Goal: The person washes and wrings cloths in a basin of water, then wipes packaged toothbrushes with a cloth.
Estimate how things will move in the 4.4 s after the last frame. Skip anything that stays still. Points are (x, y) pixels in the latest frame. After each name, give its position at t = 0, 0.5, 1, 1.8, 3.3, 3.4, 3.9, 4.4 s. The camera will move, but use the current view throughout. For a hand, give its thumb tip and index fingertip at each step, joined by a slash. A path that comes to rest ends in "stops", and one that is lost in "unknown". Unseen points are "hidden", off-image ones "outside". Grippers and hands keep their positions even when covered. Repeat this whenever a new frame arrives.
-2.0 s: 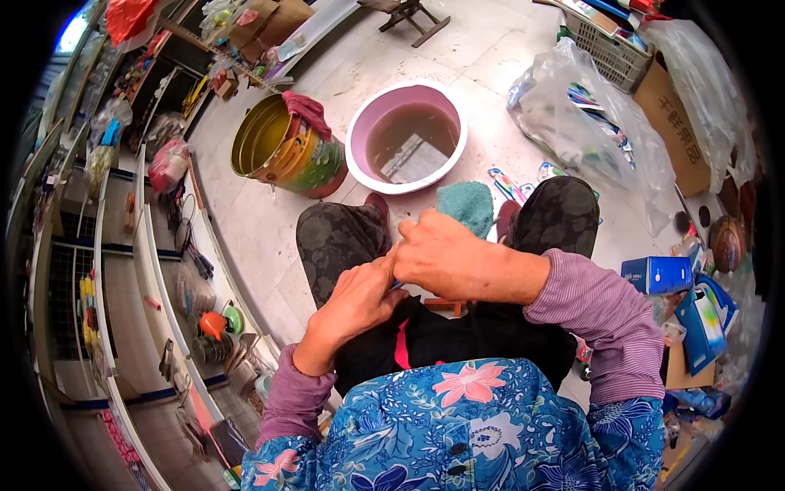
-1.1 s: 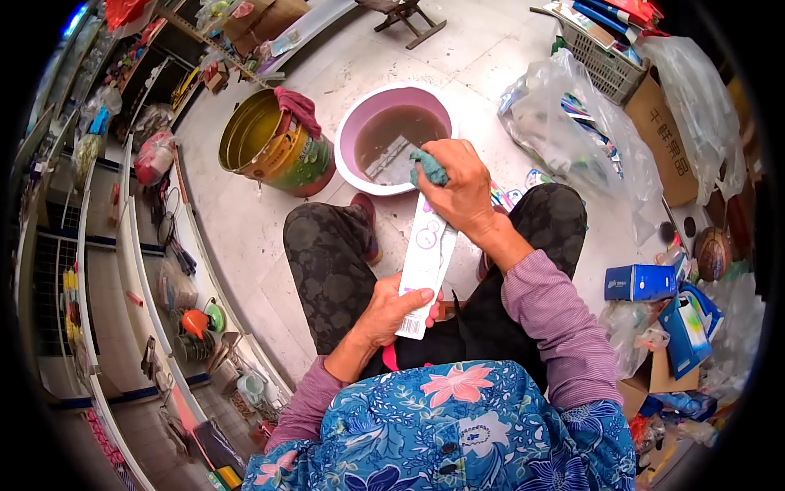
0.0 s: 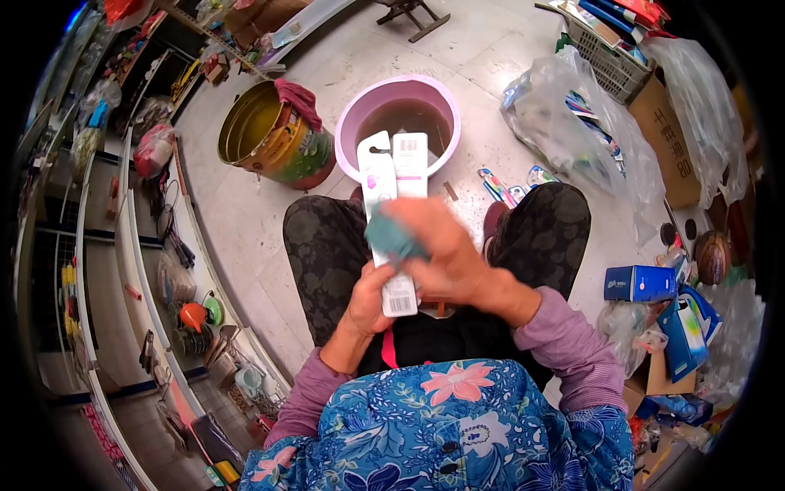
teal cloth: (392, 237) (479, 150) hidden hidden (399, 145) (396, 145) (368, 124) (401, 130)
pair of white toothbrush packages: (395, 215) (384, 212) (545, 142) (596, 98) hidden hidden hidden hidden
left hand: (392, 259)/(409, 246) (392, 261)/(404, 237) (543, 157)/(548, 162) (614, 99)/(609, 116) (380, 140)/(377, 151) (380, 139)/(386, 149) (364, 123)/(380, 123) (385, 133)/(394, 136)
right hand: (410, 253)/(391, 210) (482, 128)/(481, 125) (423, 256)/(422, 244) (396, 242)/(381, 209) (413, 152)/(417, 127) (404, 150)/(409, 139) (358, 135)/(360, 132) (410, 114)/(412, 120)

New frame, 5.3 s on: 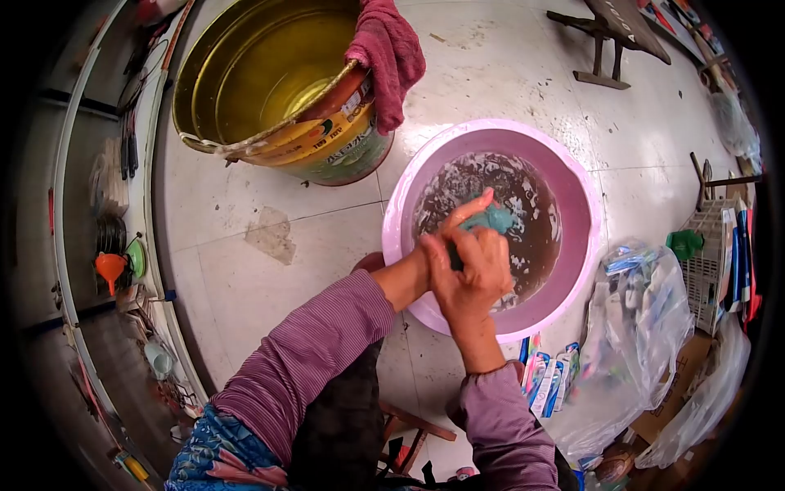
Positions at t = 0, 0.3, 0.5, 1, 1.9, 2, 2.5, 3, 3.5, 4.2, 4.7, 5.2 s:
teal cloth: (483, 225) (500, 209) (509, 242) (476, 241) (522, 244) (513, 238) (484, 226) (500, 238) (497, 225) (505, 215) (511, 236) (465, 241)
left hand: (484, 192)/(492, 211) (503, 194)/(517, 207) (509, 204)/(517, 218) (473, 211)/(464, 212) (525, 220)/(531, 224) (508, 217)/(514, 218) (478, 197)/(482, 199) (493, 206)/(504, 216) (476, 205)/(461, 205) (503, 199)/(511, 212) (480, 198)/(469, 211) (475, 196)/(465, 190)
right hand: (435, 244)/(451, 237) (503, 198)/(514, 202) (528, 187)/(542, 189) (487, 243)/(492, 231) (527, 208)/(540, 199) (533, 223)/(549, 210) (493, 233)/(485, 222) (518, 203)/(521, 214) (517, 235)/(521, 218) (502, 211)/(496, 230) (550, 228)/(551, 220) (449, 252)/(459, 237)

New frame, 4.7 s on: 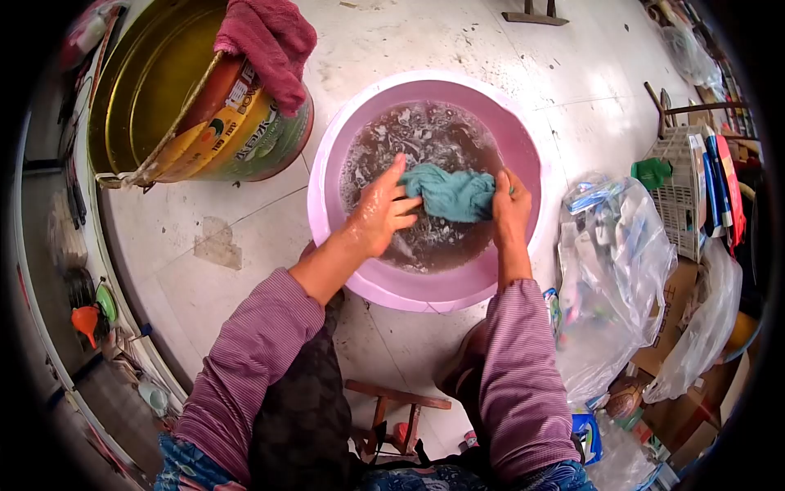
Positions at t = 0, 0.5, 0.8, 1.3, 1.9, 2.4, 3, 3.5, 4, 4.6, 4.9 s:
teal cloth: (451, 193) (396, 208) (422, 183) (450, 193) (393, 200) (453, 200) (617, 295) (581, 380) (624, 363) (704, 389) (697, 400)
left hand: (402, 159)/(400, 175) (398, 158)/(393, 153) (413, 157)/(429, 170) (415, 167)/(424, 169) (403, 145)/(411, 146) (444, 148)/(456, 158) (634, 285)/(615, 143) (605, 445)/(642, 367) (541, 413)/(587, 256) (489, 344)/(523, 201) (535, 376)/(530, 289)
right hand: (496, 176)/(496, 167) (373, 226)/(383, 207) (402, 200)/(405, 201) (487, 175)/(488, 175) (368, 231)/(377, 221) (470, 150)/(473, 156) (667, 312)/(668, 234) (573, 374)/(601, 305) (672, 355)/(673, 327) unknown

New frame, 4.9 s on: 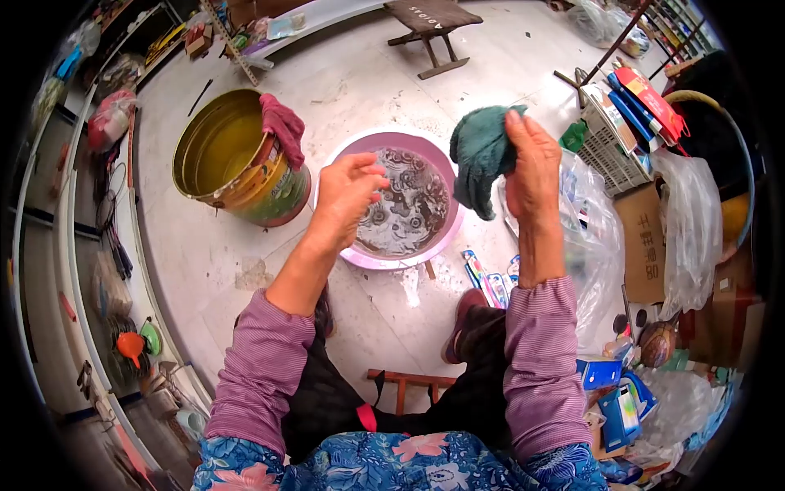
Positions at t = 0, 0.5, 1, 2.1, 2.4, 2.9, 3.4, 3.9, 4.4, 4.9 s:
teal cloth: (482, 151) (414, 154) (400, 181) (444, 235) (425, 238) (406, 220) (420, 210) (392, 193) (422, 201) (409, 186)
left hand: (380, 176)/(375, 160) (391, 179)/(418, 217) (368, 155)/(399, 156) (442, 248)/(451, 245) (421, 233)/(437, 232) (391, 207)/(418, 203) (412, 201)/(430, 196) (404, 192)/(418, 184) (403, 174)/(458, 199) (432, 191)/(429, 190)
right hand: (511, 113)/(499, 120) (443, 124)/(422, 133) (461, 147)/(460, 156) (448, 170)/(445, 165) (440, 202)/(441, 200) (437, 233)/(410, 208) (438, 211)/(424, 173) (399, 193)/(416, 174) (436, 146)/(409, 117) (398, 149)/(395, 145)

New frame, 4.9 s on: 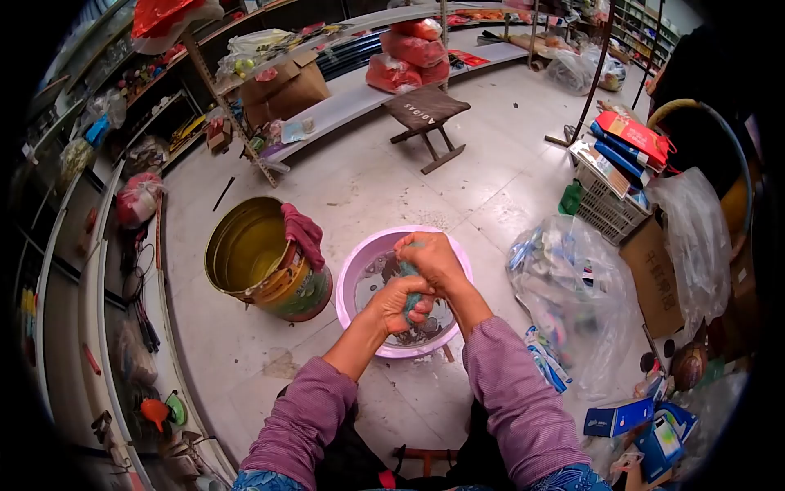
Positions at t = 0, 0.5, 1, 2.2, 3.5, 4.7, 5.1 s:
left hand: (430, 287)/(428, 287) (427, 296)/(408, 291) (415, 266)/(427, 275) (424, 280)/(421, 281) (380, 266)/(411, 272) (431, 244)/(430, 237) (425, 247)/(426, 244)
right hand: (400, 255)/(397, 251) (414, 272)/(415, 260) (438, 215)/(417, 225) (384, 216)/(388, 229) (422, 222)/(377, 202) (381, 206)/(388, 210) (406, 209)/(412, 206)

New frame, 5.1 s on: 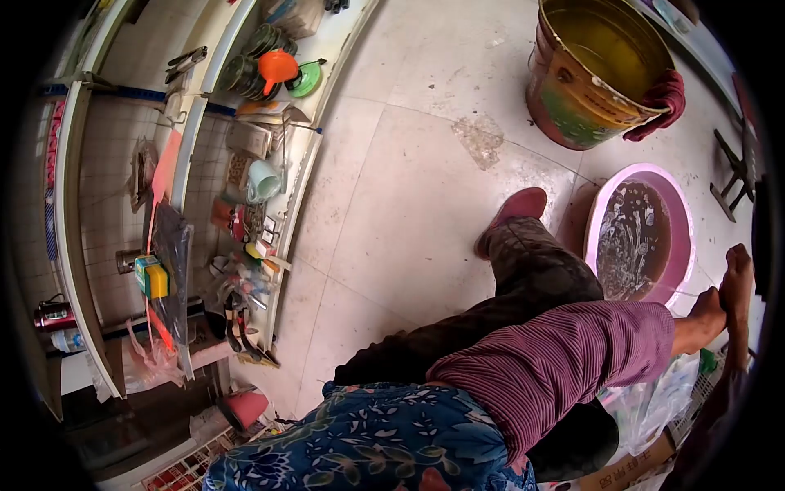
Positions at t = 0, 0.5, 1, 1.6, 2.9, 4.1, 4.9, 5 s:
teal cloth: hidden hidden (727, 331) (702, 348) hidden (702, 122) (648, 124) (648, 124)
dark pink cloth: (664, 101) (664, 101) (664, 101) (664, 101) (664, 101) hidden (670, 102) (678, 109)
left hand: (719, 312)/(717, 303) (714, 311)/(708, 312) (707, 354)/(706, 340) (712, 344)/(701, 351) (665, 331)/(657, 312) (613, 385)/(612, 383) (611, 390)/(610, 383) (618, 388)/(623, 379)
right hand: (731, 253)/(731, 254) (717, 260)/(716, 263) unknown

